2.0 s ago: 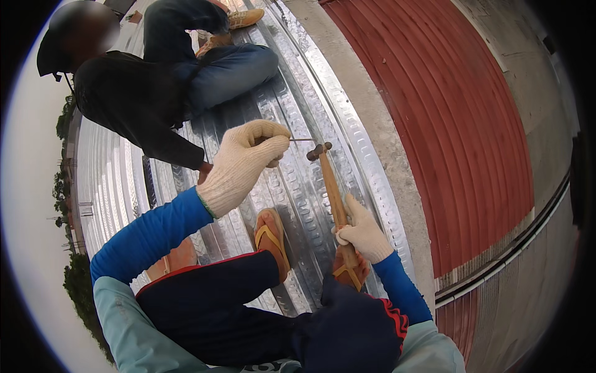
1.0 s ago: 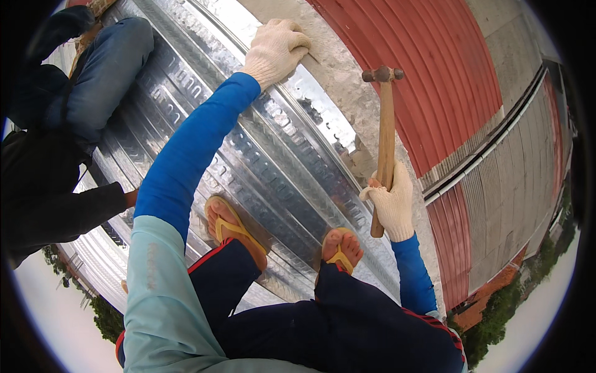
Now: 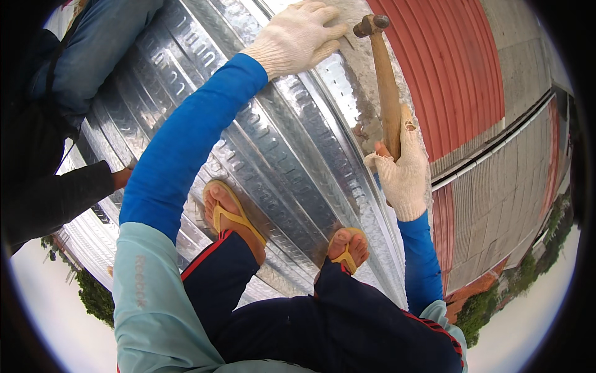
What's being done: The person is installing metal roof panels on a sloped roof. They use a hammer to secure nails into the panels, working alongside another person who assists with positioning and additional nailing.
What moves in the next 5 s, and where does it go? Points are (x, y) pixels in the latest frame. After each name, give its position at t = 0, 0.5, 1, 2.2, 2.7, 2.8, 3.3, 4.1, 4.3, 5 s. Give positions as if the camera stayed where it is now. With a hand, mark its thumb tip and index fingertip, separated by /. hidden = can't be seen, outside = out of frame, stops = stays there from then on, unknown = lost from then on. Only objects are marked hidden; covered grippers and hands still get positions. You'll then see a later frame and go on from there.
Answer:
wooden-handled hammer: (389, 101) (378, 98) (384, 94) (375, 102) (381, 96) (376, 92) (380, 92) (378, 97) (384, 95) (408, 169)
left hand: (335, 44)/(343, 28) (335, 43)/(343, 28) (335, 42)/(344, 27) (333, 36)/(342, 26) (331, 38)/(340, 29) (330, 37)/(341, 29) (329, 35)/(339, 27) (328, 35)/(339, 28) (325, 34)/(336, 28) (341, 32)/(337, 28)
right hand: (374, 152)/(402, 104) (378, 148)/(395, 107) (377, 142)/(392, 110) (372, 146)/(386, 111) (374, 144)/(390, 106) (374, 139)/(389, 102) (373, 137)/(391, 106) (372, 141)/(391, 106) (371, 140)/(393, 106) (388, 201)/(412, 174)

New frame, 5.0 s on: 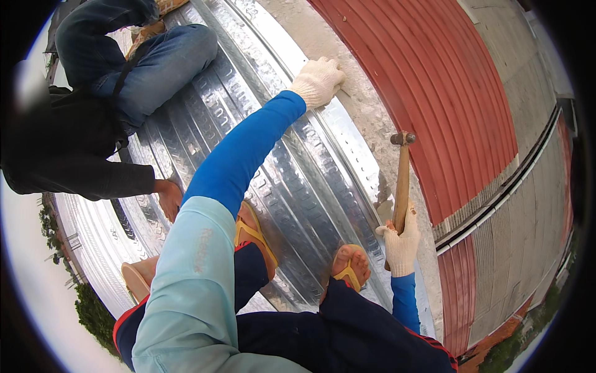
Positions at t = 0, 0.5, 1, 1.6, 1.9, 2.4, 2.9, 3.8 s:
wooden-handled hammer: (401, 194) (389, 208) (383, 205) (390, 210) (399, 191) (393, 137) (395, 138) (388, 140)
metal nail: (345, 91) (315, 92) (277, 86) (229, 82) (246, 27) hidden hidden hidden
left hand: (337, 86)/(335, 83) (301, 94)/(301, 92) (173, 144)/(181, 133) (225, 78)/(231, 71) (242, 26)/(246, 20) (248, 3)/(249, 5) outside outside
right hand: (386, 225)/(405, 198) (375, 239)/(389, 210) (370, 235)/(381, 209) (375, 238)/(387, 217) (382, 230)/(400, 200) (405, 186)/(407, 137) (404, 186)/(412, 138) (394, 189)/(405, 141)

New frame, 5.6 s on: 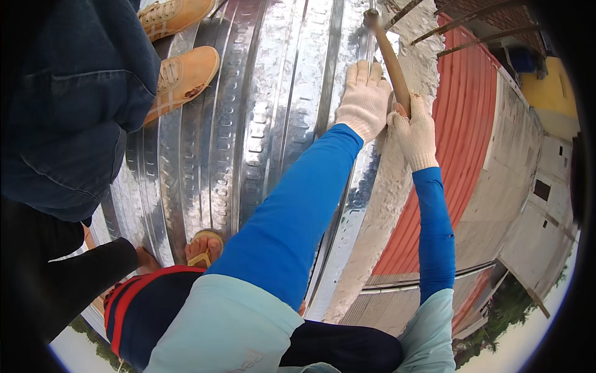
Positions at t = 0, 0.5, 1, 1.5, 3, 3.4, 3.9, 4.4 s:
wooden-handled hammer: (395, 73) (394, 62) (408, 54) (407, 53) (382, 243) (338, 286) (349, 275) (340, 280)
left hand: (386, 108)/(379, 89) (386, 103)/(382, 85) (385, 100)/(380, 82) (383, 100)/(380, 83) (371, 88)/(370, 77) (365, 134)/(363, 126) (349, 154)/(348, 142) (376, 101)/(371, 95)
right hand: (395, 103)/(405, 88) (396, 102)/(406, 90) (403, 101)/(408, 90) (397, 103)/(406, 95) (363, 278)/(371, 276) (313, 299)/(315, 300) (328, 287)/(330, 287) (313, 297)/(318, 297)

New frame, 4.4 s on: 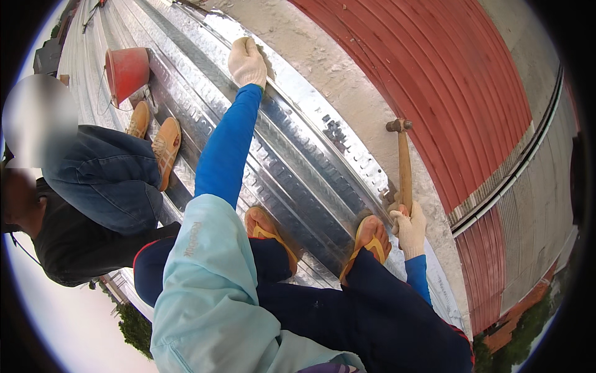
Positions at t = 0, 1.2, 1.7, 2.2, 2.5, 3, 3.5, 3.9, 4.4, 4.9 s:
wooden-handled hammer: (405, 175) (399, 189) (391, 175) (364, 181) (373, 183) (332, 121) (335, 109) (325, 100) (352, 110) (356, 115)
left hand: (252, 39)/(251, 40) (238, 23)/(235, 24) (234, 21)/(232, 23) (209, 15)/(209, 11) (220, 27)/(222, 26) (217, 36)/(220, 27) (200, 57)/(199, 42) (208, 58)/(210, 55) (213, 21)/(208, 23) (215, 14)/(211, 17)
right hand: (393, 212)/(399, 208) (383, 227)/(392, 220) (375, 220)/(385, 211) (357, 224)/(363, 219) (367, 222)/(371, 221) (320, 189)/(335, 168) (323, 154)/(332, 148) (320, 144)/(328, 136) (354, 153)/(359, 143) (346, 161)/(360, 148)

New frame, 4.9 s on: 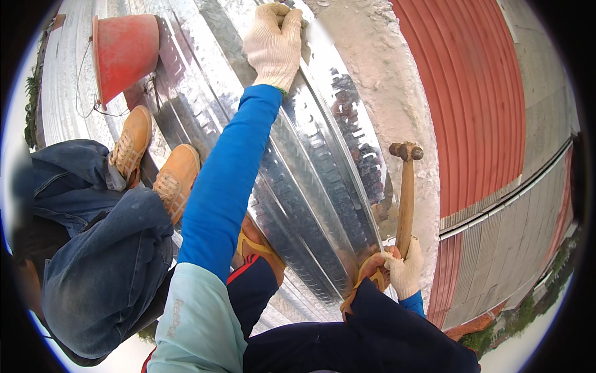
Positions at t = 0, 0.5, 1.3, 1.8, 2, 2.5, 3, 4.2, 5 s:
wooden-handled hammer: (406, 207) (355, 91) (351, 88) (355, 86) (359, 77) (339, 43) (362, 53) (358, 96) (359, 97)
left hand: (299, 13)/(288, 13) (294, 9)/(287, 10) (295, 12)/(288, 13) (300, 15)/(293, 14) (300, 16)/(295, 15) (302, 17)/(296, 14) (299, 16)/(295, 14) (300, 17)/(296, 10) (257, 19)/(255, 13)
right hand: (384, 250)/(398, 239) (360, 143)/(379, 132) (355, 134)/(374, 130) (359, 137)/(378, 132) (358, 133)/(375, 129) (348, 88)/(364, 92) (355, 109)/(371, 113) (359, 143)/(377, 145) (358, 141)/(378, 143)

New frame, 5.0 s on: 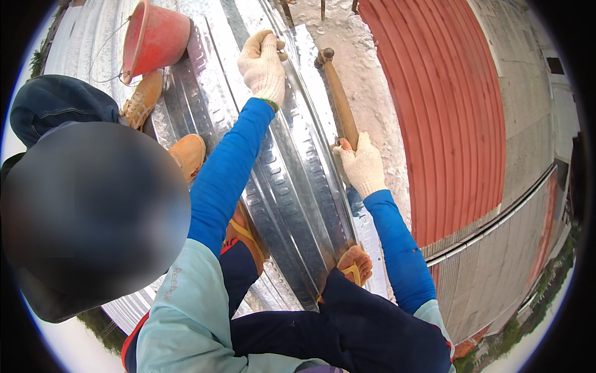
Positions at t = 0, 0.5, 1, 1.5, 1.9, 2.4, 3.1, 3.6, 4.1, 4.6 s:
wooden-handled hammer: (342, 106) (341, 105) (339, 105) (338, 104) (339, 105) (340, 105) (340, 105) (341, 105) (343, 87) (339, 84)
left hand: (272, 36)/(270, 31) (283, 43)/(276, 37) (292, 31)/(291, 26) (295, 32)/(293, 29) (299, 36)/(297, 32) (298, 35)/(296, 32) (300, 36)/(297, 34) stops
right hand: (339, 142)/(355, 145) (339, 142)/(354, 146) (339, 143)/(353, 147) (338, 143)/(353, 149) (339, 143)/(353, 148) (338, 143)/(354, 148) (338, 143)/(354, 148) (339, 143)/(355, 147) (336, 126)/(346, 132) (334, 122)/(348, 127)

